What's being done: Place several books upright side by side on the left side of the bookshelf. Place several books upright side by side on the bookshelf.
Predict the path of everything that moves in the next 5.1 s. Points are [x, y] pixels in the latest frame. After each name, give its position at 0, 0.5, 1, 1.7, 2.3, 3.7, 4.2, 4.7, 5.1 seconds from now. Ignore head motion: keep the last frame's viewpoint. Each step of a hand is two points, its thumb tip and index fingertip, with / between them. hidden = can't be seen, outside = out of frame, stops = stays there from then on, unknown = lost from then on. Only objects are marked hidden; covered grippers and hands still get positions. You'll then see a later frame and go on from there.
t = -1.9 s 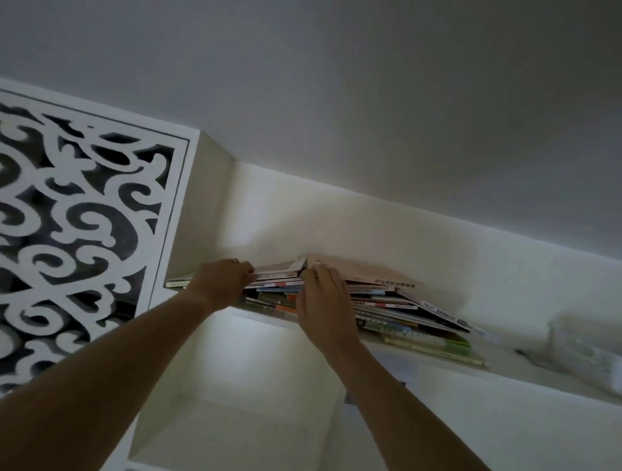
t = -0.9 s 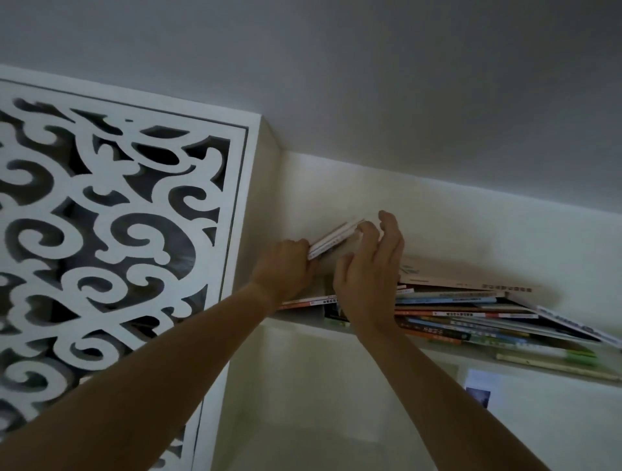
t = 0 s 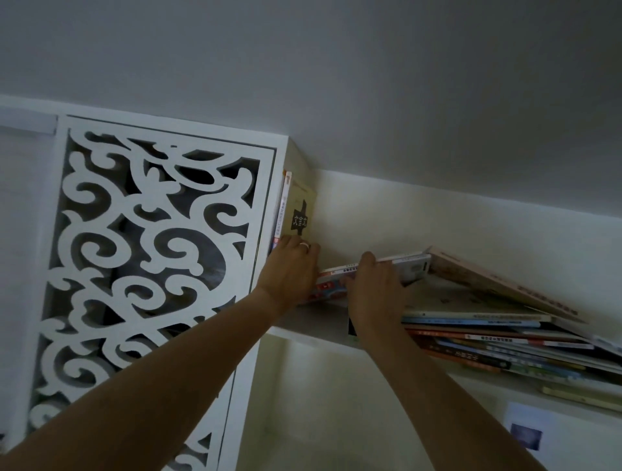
thin yellow-covered books with colorful spines: [289, 228] [283, 229] [283, 229] [281, 222] [280, 230] [294, 245] stops
gray workbook with red and white spine: [355, 272] [352, 251] [298, 222] [297, 227] [297, 231] [305, 240] stops
pink book: [501, 284] [501, 284] [501, 284] [501, 284] [501, 284] [522, 303] [497, 266] [469, 283] [459, 307]
blue book and cream book: [466, 313] [466, 313] [466, 313] [466, 313] [466, 313] [466, 313] [436, 309] [422, 315] [455, 320]
left hand: [320, 269]/[310, 250] [338, 282]/[334, 254] [309, 272]/[294, 237] [295, 291]/[296, 246] [278, 297]/[293, 255] [434, 280]/[437, 260] [424, 289]/[390, 297] [418, 292]/[413, 288] [443, 311]/[432, 304]
right hand: [349, 276]/[367, 263] [355, 269]/[382, 218] [292, 249]/[295, 228] [267, 293]/[292, 235] [258, 285]/[295, 229] [447, 253]/[447, 258] [512, 266]/[510, 260] [464, 288]/[463, 279] [457, 285]/[437, 279]

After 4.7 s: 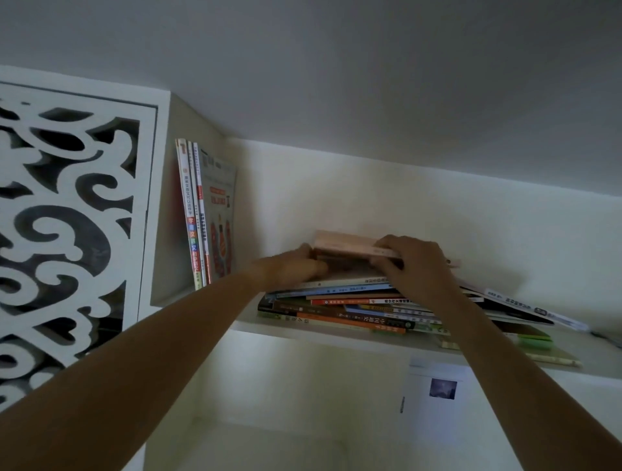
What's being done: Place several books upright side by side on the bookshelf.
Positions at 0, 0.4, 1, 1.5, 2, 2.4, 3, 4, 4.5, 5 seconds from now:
pink book: [379, 249] [366, 274] [368, 262] [215, 191] [182, 186] [199, 220] stops
blue book and cream book: [340, 286] [366, 287] [359, 275] [251, 203] [220, 187] [225, 225] stops
white book with lavender spine: [525, 307] [525, 307] [525, 307] [525, 307] [525, 307] [525, 307] [509, 304] [435, 279] [420, 260] [247, 199]
white book with sunset picture: hidden hidden hidden hidden hidden [476, 298] hidden [448, 289] [450, 261] [277, 191]
left hand: [332, 262]/[331, 259] [350, 279]/[346, 273] [348, 280]/[348, 261] [247, 217]/[234, 221] [231, 240]/[229, 211] [332, 263]/[326, 250] [388, 301]/[373, 278] [389, 273]/[396, 256] [380, 266]/[365, 254] [272, 237]/[246, 214]
right hand: [374, 254]/[374, 246] [365, 252]/[347, 247] [396, 254]/[414, 244] [252, 262]/[248, 244] [217, 292]/[219, 263] [337, 234]/[332, 246] [418, 275]/[435, 279] [409, 294]/[393, 269] [385, 266]/[372, 261] [260, 225]/[300, 184]

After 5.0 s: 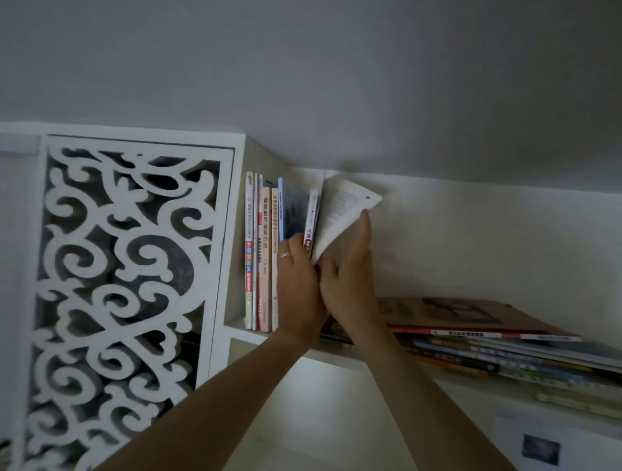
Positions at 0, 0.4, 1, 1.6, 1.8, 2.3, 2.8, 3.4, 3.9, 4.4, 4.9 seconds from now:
white book with lavender spine: [311, 228] [288, 211] [286, 226] [286, 257] stops
white book with sunset picture: [340, 221] [302, 225] [312, 246] [302, 234] [289, 229] [296, 244] [300, 239] [293, 246] stops
brown book and gray lightbulb workbook: [462, 319] [462, 319] [462, 319] [462, 319] [462, 319] [462, 319] [462, 319] [449, 308] [349, 238] [305, 236] [303, 252]
small blue, yellow and green books: [496, 347] [496, 347] [496, 347] [496, 347] [496, 347] [496, 347] [496, 347] [496, 347] [496, 347] [496, 347] [457, 335]
tall white magazines: [559, 350] [559, 350] [559, 350] [559, 350] [559, 350] [559, 350] [559, 350] [559, 350] [559, 350] [559, 350] [605, 362]
left hand: [334, 262]/[309, 240] [314, 263]/[297, 231] [302, 280]/[287, 235] [303, 239]/[306, 240] [284, 197]/[290, 207] [288, 231]/[294, 214] [302, 258]/[302, 242] [435, 315]/[434, 303] [332, 279]/[323, 243] [334, 291]/[297, 252] [355, 270]/[357, 234]
right hand: [322, 251]/[362, 210] [309, 263]/[297, 280] [323, 233]/[304, 253] [312, 293]/[302, 263] [296, 307]/[300, 253] [293, 254]/[290, 247] [301, 304]/[298, 266] [487, 283]/[500, 262] [316, 255]/[308, 257] [293, 247]/[292, 244] [431, 354]/[447, 315]

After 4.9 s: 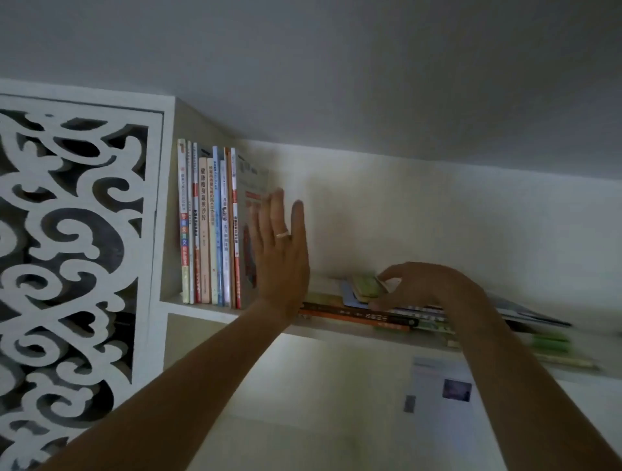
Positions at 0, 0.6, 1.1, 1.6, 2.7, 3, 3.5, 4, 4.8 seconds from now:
small blue, yellow and green books: [379, 294] [432, 305] [439, 289] [311, 215] [266, 183] [239, 181] [241, 181] [244, 236] [244, 236]
tall white magazines: [486, 305] [481, 302] [494, 291] [349, 230] [275, 195] [252, 201] [259, 202] [264, 210] [257, 224]
black, orange and green books: [345, 312] [345, 312] [345, 312] [345, 312] [345, 312] [345, 312] [345, 312] [315, 302] [352, 269]
left hand: [295, 241]/[295, 205] [413, 318]/[411, 285] [399, 280]/[391, 266] [313, 219]/[256, 206] [284, 217]/[256, 171] [266, 223]/[261, 180] [263, 230]/[272, 194] [295, 255]/[291, 254] [337, 283]/[339, 256]
right hand: [361, 315]/[380, 281] [427, 320]/[410, 283] [432, 301]/[420, 266] [324, 234]/[337, 222] [252, 292]/[256, 282] [235, 310]/[244, 272] [249, 309]/[264, 260] [324, 320]/[314, 287] [394, 244]/[405, 231]

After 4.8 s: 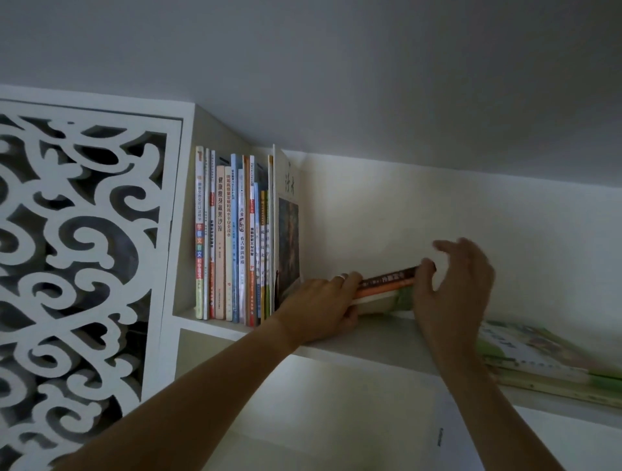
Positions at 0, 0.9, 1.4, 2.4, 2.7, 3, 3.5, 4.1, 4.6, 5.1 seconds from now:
black, orange and green books: [379, 289] [291, 224] [294, 247] stops
cream and green paperbacks: [544, 361] [544, 361] [544, 361] [524, 360] [517, 344] [497, 338] [337, 233] [316, 258] [309, 257] [307, 254]
left hand: [360, 302]/[362, 273] [319, 260]/[295, 221] [319, 300]/[315, 253] [511, 383]/[495, 342] [471, 346]/[465, 319] [435, 320]/[438, 297] [282, 254]/[278, 214] [282, 254]/[277, 218] [280, 255]/[271, 215] [278, 258]/[269, 221]
right hand: [425, 262]/[437, 248] [316, 248]/[300, 242] [330, 295]/[324, 310] [506, 379]/[486, 334] [499, 363]/[483, 328] [474, 337]/[477, 309] [322, 228]/[341, 236] [286, 298]/[327, 245] [290, 319]/[319, 249] [281, 296]/[318, 254]

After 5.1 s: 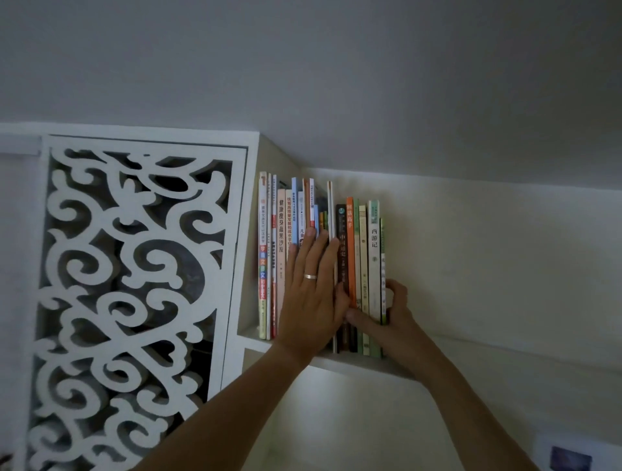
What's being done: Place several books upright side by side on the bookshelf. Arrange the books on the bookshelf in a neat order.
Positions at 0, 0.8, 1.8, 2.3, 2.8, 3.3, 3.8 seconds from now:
thin yellow-covered books with colorful spines: [262, 255] [262, 255] [262, 255] [262, 255] [262, 255] [269, 249] [291, 254]
gray workbook with red and white spine: [274, 256] [274, 256] [274, 256] [274, 256] [274, 256] [279, 249] [298, 253]
pink book: [282, 257] [282, 257] [282, 257] [282, 257] [282, 257] [285, 251] [303, 256]
blue book and cream book: [293, 223] [293, 223] [293, 223] [293, 223] [293, 223] [296, 247] [315, 250]
white book with lavender spine: [301, 218] [301, 218] [301, 218] [301, 218] [301, 218] [294, 248] [318, 250]
white book with sunset picture: [305, 206] [305, 206] [305, 206] [305, 206] [305, 206] [300, 238] [323, 240]
brown book and gray lightbulb workbook: [311, 206] [311, 206] [311, 206] [311, 206] [311, 206] [304, 241] [329, 243]
small blue, yellow and green books: [321, 219] [321, 219] [321, 219] [321, 219] [321, 219] [312, 245] [338, 247]
tall white magazines: [331, 228] [336, 250] [339, 247] [254, 251] [200, 248] [210, 258] [245, 252]
black, orange and green books: [350, 270] [350, 270] [350, 270] [350, 270] [350, 270] [349, 265] [365, 269]
cream and green paperbacks: [374, 275] [369, 269] [369, 269] [369, 269] [369, 269] [367, 279] [386, 281]
left hand: [339, 278]/[329, 241] [341, 273]/[331, 257] [335, 275]/[329, 249] [242, 277]/[221, 232] [187, 273]/[175, 230] [190, 285]/[187, 236] [234, 262]/[228, 235]
right hand: [344, 317]/[377, 273] [346, 305]/[381, 264] [339, 313]/[386, 263] [321, 288]/[362, 267] [244, 275]/[348, 256] [255, 279]/[346, 248] [277, 278]/[360, 252]

